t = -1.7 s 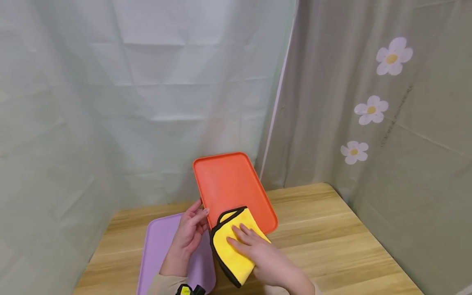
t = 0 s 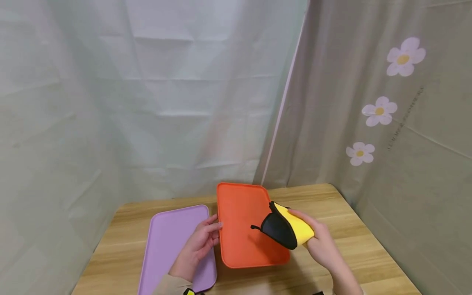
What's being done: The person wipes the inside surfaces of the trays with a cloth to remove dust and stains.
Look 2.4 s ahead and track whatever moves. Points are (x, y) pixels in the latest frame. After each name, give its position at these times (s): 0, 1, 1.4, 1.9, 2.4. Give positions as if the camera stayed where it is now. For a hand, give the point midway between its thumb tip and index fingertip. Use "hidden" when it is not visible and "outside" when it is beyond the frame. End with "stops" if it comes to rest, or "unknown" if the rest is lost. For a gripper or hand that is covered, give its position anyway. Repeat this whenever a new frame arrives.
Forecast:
orange plastic tray: (250, 224) (252, 233) (252, 236) stops
yellow cloth with black trim: (288, 226) (295, 221) (293, 223) (294, 220) (312, 227)
left hand: (213, 220) (215, 228) (216, 228) (206, 221) (174, 226)
right hand: (289, 223) (297, 219) (296, 219) (296, 216) (305, 228)

